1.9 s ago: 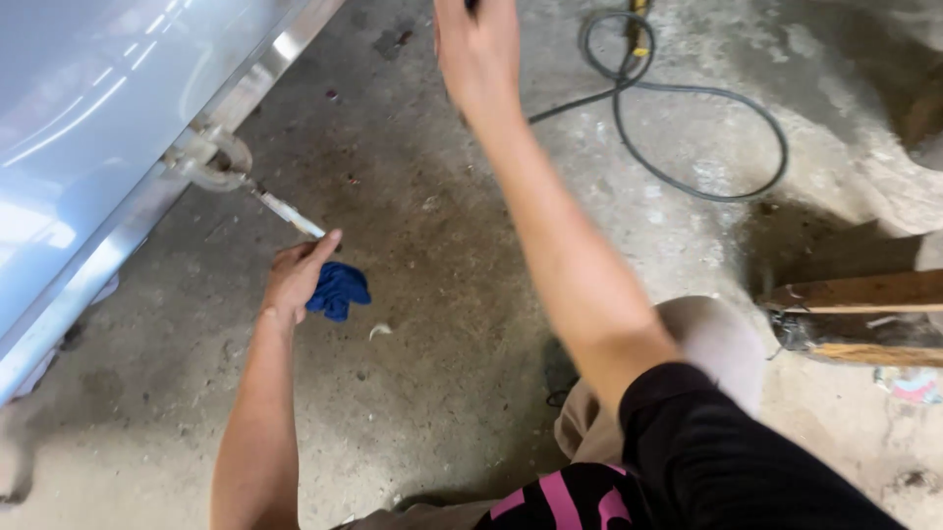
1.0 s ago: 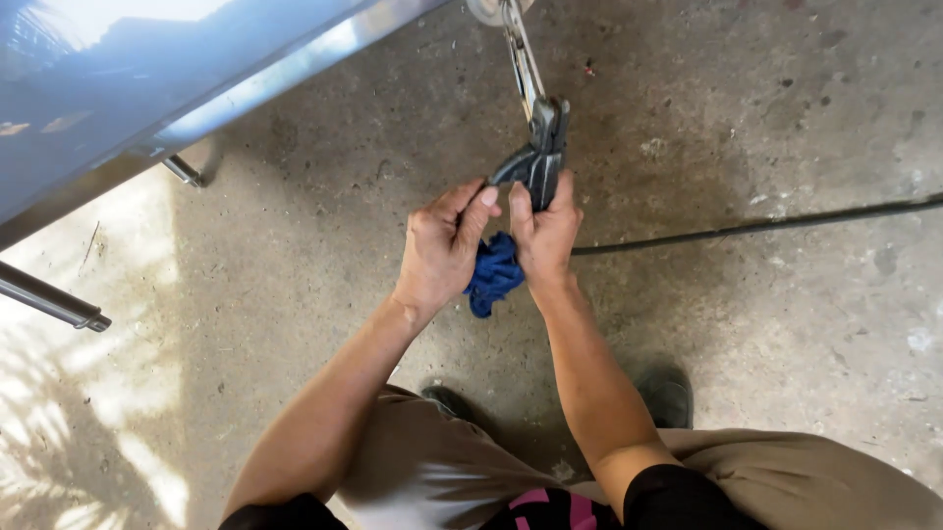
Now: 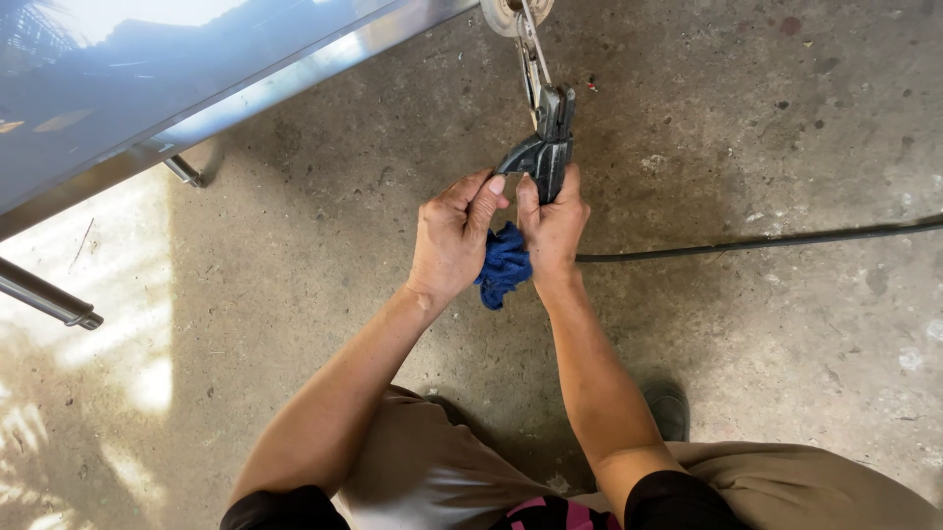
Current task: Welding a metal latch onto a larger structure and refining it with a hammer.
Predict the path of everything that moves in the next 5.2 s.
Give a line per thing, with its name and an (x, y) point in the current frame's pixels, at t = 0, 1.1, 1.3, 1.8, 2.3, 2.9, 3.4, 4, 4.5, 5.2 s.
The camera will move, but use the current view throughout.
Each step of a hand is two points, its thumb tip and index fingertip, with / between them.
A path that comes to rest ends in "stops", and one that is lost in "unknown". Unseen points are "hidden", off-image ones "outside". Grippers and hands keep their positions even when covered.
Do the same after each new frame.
black electrode holder with cable: (550, 152) (565, 150) (565, 149) (560, 164) (704, 159) (612, 181) (649, 184) (623, 171) (675, 168) (735, 179)
blue cloth: (504, 265) (485, 255) (478, 265) (473, 279) (461, 312) (535, 307) (510, 259) (571, 195) (529, 223) (406, 41)
short welding rod stub: (536, 44) (548, 39) (536, 37) (542, 56) (584, 47) stops
left hand: (499, 184)/(500, 175) (472, 180)/(471, 193) (477, 187)/(473, 191) (482, 210)/(477, 216) (489, 251)/(475, 259) (553, 242)/(551, 229) (484, 183)/(497, 212) (566, 188)/(564, 194) (520, 188)/(528, 197) (374, 52)/(378, 28)
right hand: (527, 176)/(540, 179) (551, 175)/(558, 185) (545, 182)/(560, 189) (552, 190)/(557, 197) (642, 176)/(645, 181) (583, 211)/(595, 207) (599, 206)/(601, 199) (580, 203)/(592, 188) (642, 174)/(642, 176) (697, 176)/(701, 183)

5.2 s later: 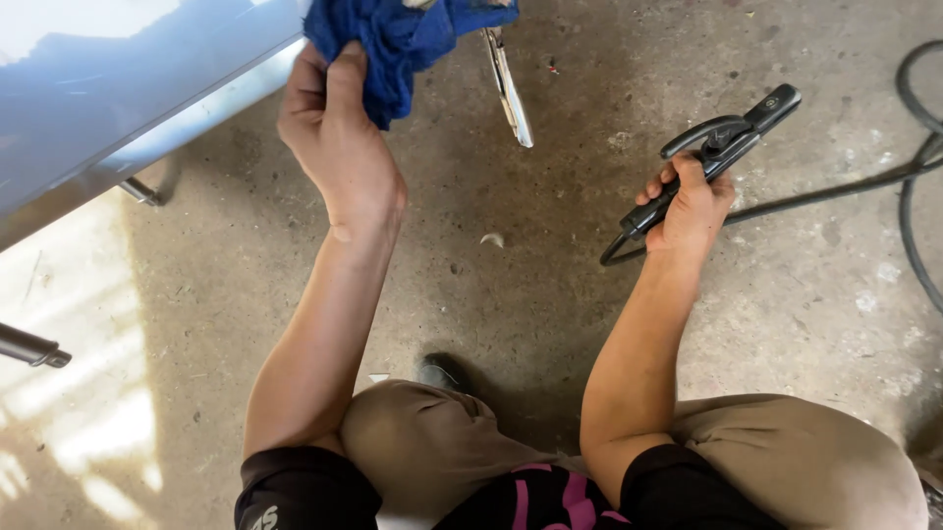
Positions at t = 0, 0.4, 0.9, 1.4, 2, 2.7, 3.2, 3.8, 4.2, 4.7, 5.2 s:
black electrode holder with cable: (718, 153) (728, 158) (742, 166) (740, 163) (736, 158) (738, 160) (699, 196) (763, 114) outside hidden hidden
blue cloth: (390, 41) (488, 64) (426, 76) (547, 50) (513, 22) (432, 59) (432, 210) (568, 162) (521, 236) outside hidden
left hand: (359, 55)/(359, 29) (461, 97)/(469, 58) (431, 127)/(384, 65) (480, 59)/(529, 8) (485, 11)/(494, 15) (402, 68)/(410, 20) (428, 199)/(425, 193) (566, 152)/(565, 156) (533, 199)/(502, 235) outside unknown
right hand: (681, 153)/(685, 160) (694, 156)/(697, 161) (707, 158)/(708, 166) (706, 156)/(708, 163) (704, 153)/(704, 162) (711, 155)/(709, 162) (731, 163)/(717, 170) (693, 119)/(739, 127) (893, 109)/outside unknown

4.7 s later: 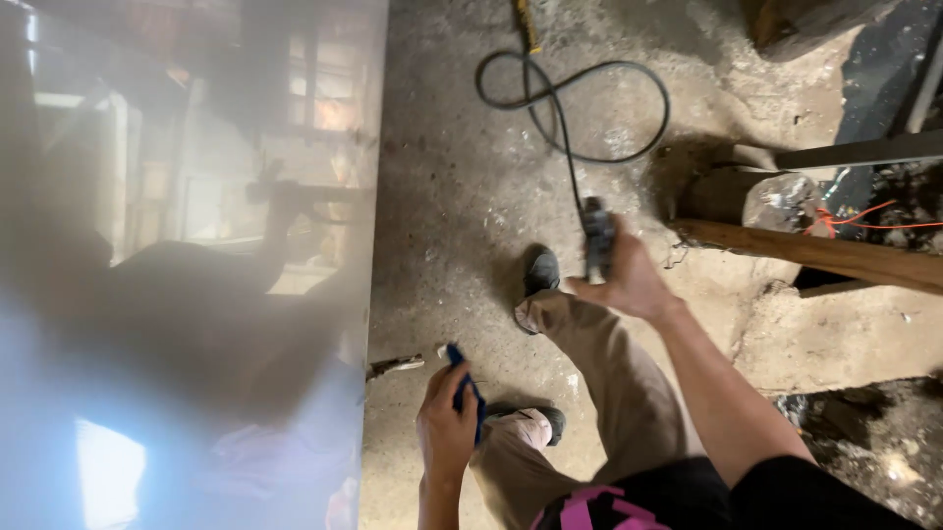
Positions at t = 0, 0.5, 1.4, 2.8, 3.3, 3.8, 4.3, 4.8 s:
black electrode holder with cable: (597, 240) outside outside outside outside outside outside outside
blue cloth: (467, 392) (587, 120) outside outside outside outside outside hidden
long welding rod: hidden hidden hidden hidden hidden hidden outside (523, 21)
left hand: (471, 386)/(460, 366) (576, 38)/(563, 41) outside outside outside outside outside outside
right hand: (570, 283)/(588, 227) outside outside unknown

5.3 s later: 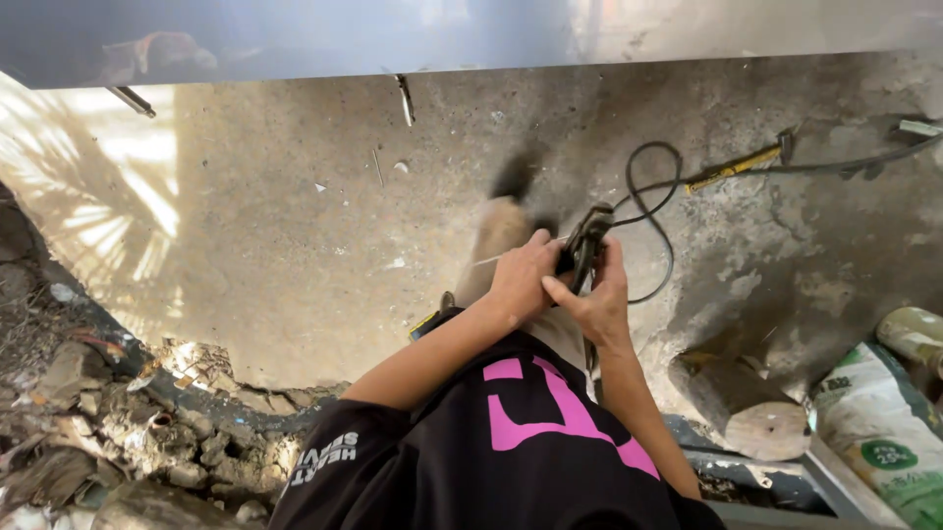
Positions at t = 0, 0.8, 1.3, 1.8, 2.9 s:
black electrode holder with cable: (584, 250) (258, 303) (249, 366) (284, 360) (393, 197)
blue cloth: hidden (189, 278) (54, 290) (129, 300) (324, 247)
long welding rod: (491, 259) (228, 315) hidden hidden (338, 153)
left hand: (571, 274)/(563, 254) (207, 253)/(210, 208) (99, 228)/(116, 221) (134, 234)/(182, 248) (335, 248)/(330, 240)
right hand: (547, 282)/(583, 237) (233, 322)/(258, 294) (235, 391)/(249, 351) (274, 398)/(283, 342) (402, 215)/(380, 194)

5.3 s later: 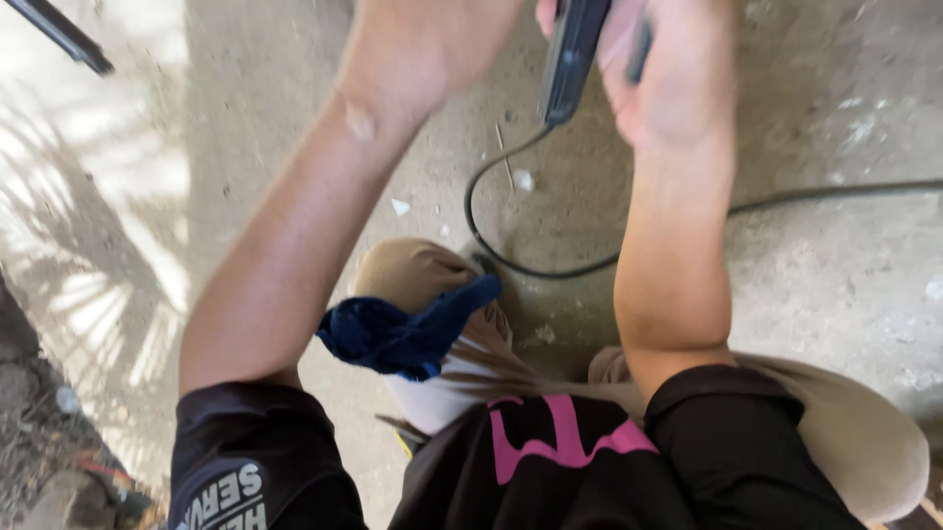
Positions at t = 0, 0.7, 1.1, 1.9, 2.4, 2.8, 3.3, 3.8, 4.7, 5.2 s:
black electrode holder with cable: hidden outside outside (711, 163) (669, 140) (675, 114) (634, 61) (631, 48) (636, 44) (637, 41)
blue cloth: (398, 333) (377, 263) outside (641, 83) (606, 81) (585, 91) (544, 55) hidden hidden hidden
left hand: outside/(551, 20) (369, 241)/(371, 216) outside (701, 34)/(680, 88) outside/(672, 15) (642, 73)/(628, 85) (589, 69)/(582, 59) (591, 54)/(579, 47) (593, 52)/(581, 45) (595, 49)/(587, 44)

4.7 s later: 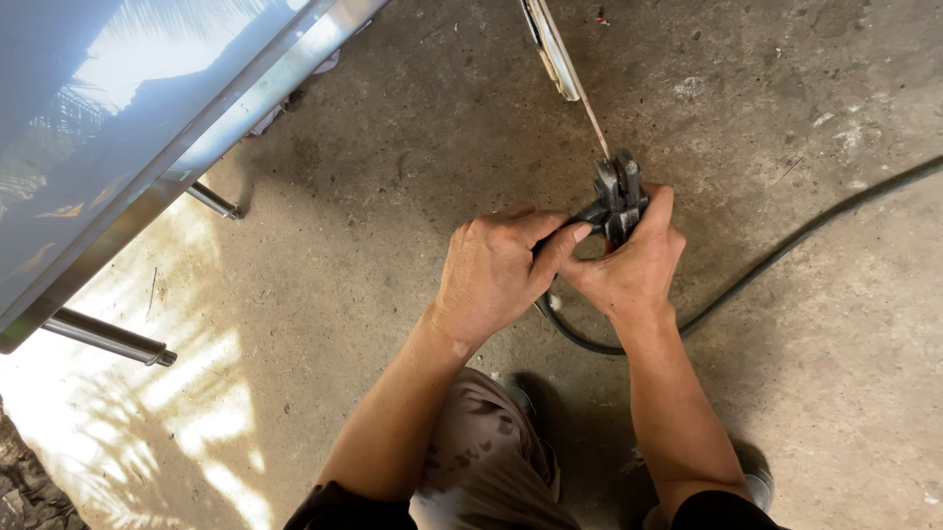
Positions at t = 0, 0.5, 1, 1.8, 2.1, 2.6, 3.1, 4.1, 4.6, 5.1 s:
black electrode holder with cable: (617, 205) (618, 203) (618, 205) (639, 203) (635, 193) (632, 186) (632, 185) (636, 205) (603, 215) (598, 211)
long welding rod: (578, 79) (580, 78) (572, 74) (611, 65) (607, 56) (602, 54) (603, 51) (599, 56) (538, 73) (532, 74)
left hand: (584, 236)/(569, 228) (585, 232)/(574, 226) (585, 229)/(567, 224) (595, 234)/(581, 221) (594, 224)/(582, 211) (591, 217)/(582, 204) (591, 213)/(583, 199) (593, 232)/(584, 222) (557, 247)/(543, 250) (554, 245)/(538, 250)
right hand: (562, 224)/(626, 197) (570, 217)/(624, 194) (562, 223)/(625, 194) (571, 220)/(642, 197) (569, 212)/(638, 187) (568, 205)/(636, 182) (568, 203)/(636, 180) (574, 221)/(639, 198) (553, 235)/(612, 202) (547, 233)/(604, 198)

